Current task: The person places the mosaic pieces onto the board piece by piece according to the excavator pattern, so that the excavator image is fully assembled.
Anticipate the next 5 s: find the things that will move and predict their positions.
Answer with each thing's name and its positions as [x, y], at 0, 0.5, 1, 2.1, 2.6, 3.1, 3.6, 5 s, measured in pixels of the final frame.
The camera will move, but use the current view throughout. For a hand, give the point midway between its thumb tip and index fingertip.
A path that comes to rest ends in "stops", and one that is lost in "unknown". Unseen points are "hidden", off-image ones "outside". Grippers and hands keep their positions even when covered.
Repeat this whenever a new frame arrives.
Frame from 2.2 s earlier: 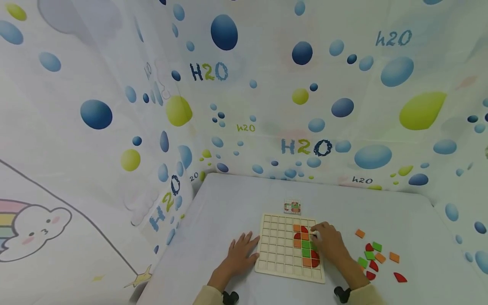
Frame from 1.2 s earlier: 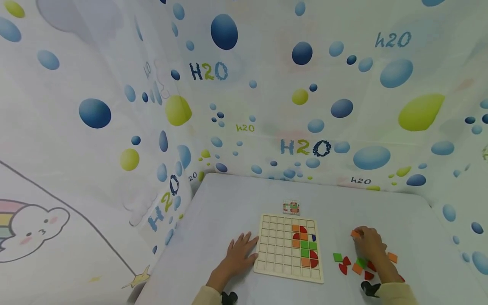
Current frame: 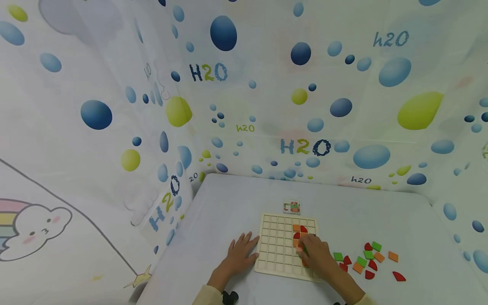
green square tile: [338, 256] [338, 256] [338, 256] [337, 250] [324, 242] [299, 260] stops
right hand: [292, 249] [290, 255] [293, 251] [330, 250] [316, 242] [291, 260] [290, 264] [328, 272]

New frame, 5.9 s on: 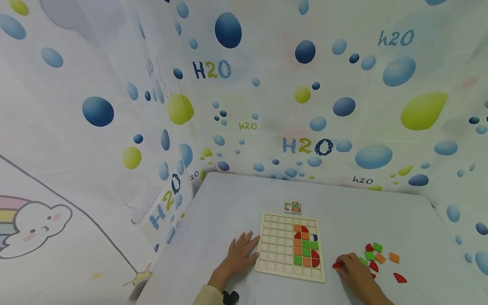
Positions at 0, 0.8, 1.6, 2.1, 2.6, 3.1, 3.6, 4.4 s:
red quarter-circle tile: [337, 265] [300, 225] [290, 227] stops
green square tile: [377, 247] [377, 247] [377, 247] [377, 247] [377, 247] [377, 246] [378, 246] [362, 229]
right hand: [330, 268] [295, 226] [282, 228] [285, 230] [325, 232] [367, 245] [371, 246] [357, 229]

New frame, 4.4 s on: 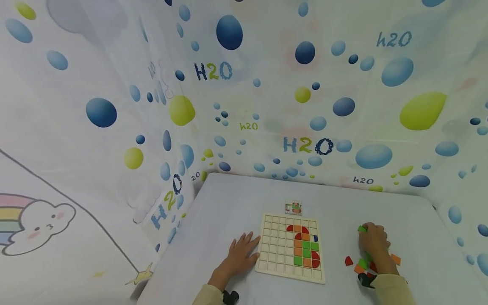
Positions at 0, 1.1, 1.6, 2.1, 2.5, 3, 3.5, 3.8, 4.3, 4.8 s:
green square tile: [362, 229] [295, 230] [290, 235] stops
orange square tile: [381, 259] [381, 259] [381, 259] [381, 259] [381, 259] [381, 259] [382, 259] [383, 256] [379, 253] [351, 238]
right hand: [357, 229] [288, 230] [282, 235] [284, 237] [307, 236] [360, 254] [373, 262] [375, 258] [372, 253] [344, 237]

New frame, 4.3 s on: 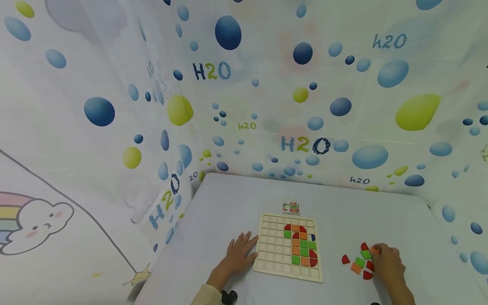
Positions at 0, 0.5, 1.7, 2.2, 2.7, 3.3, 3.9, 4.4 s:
orange square tile: [375, 252] [348, 237] [287, 240] stops
right hand: [368, 251] [341, 236] [279, 242] [278, 244] [279, 244] [279, 245] [289, 239] unknown

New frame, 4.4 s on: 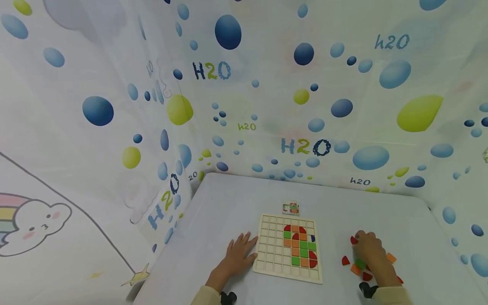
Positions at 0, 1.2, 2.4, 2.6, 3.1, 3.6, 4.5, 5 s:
red quarter-circle tile: hidden [342, 240] [336, 241] [335, 240] [331, 237] [301, 243] [287, 252] [286, 253]

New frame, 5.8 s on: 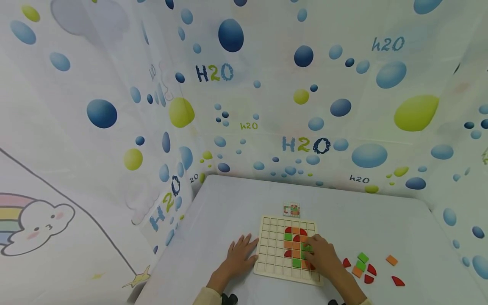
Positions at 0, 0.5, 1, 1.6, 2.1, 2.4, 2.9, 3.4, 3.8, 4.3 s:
red quarter-circle tile: [346, 263] [343, 261] [341, 259] [323, 253] [288, 258] [286, 260] stops

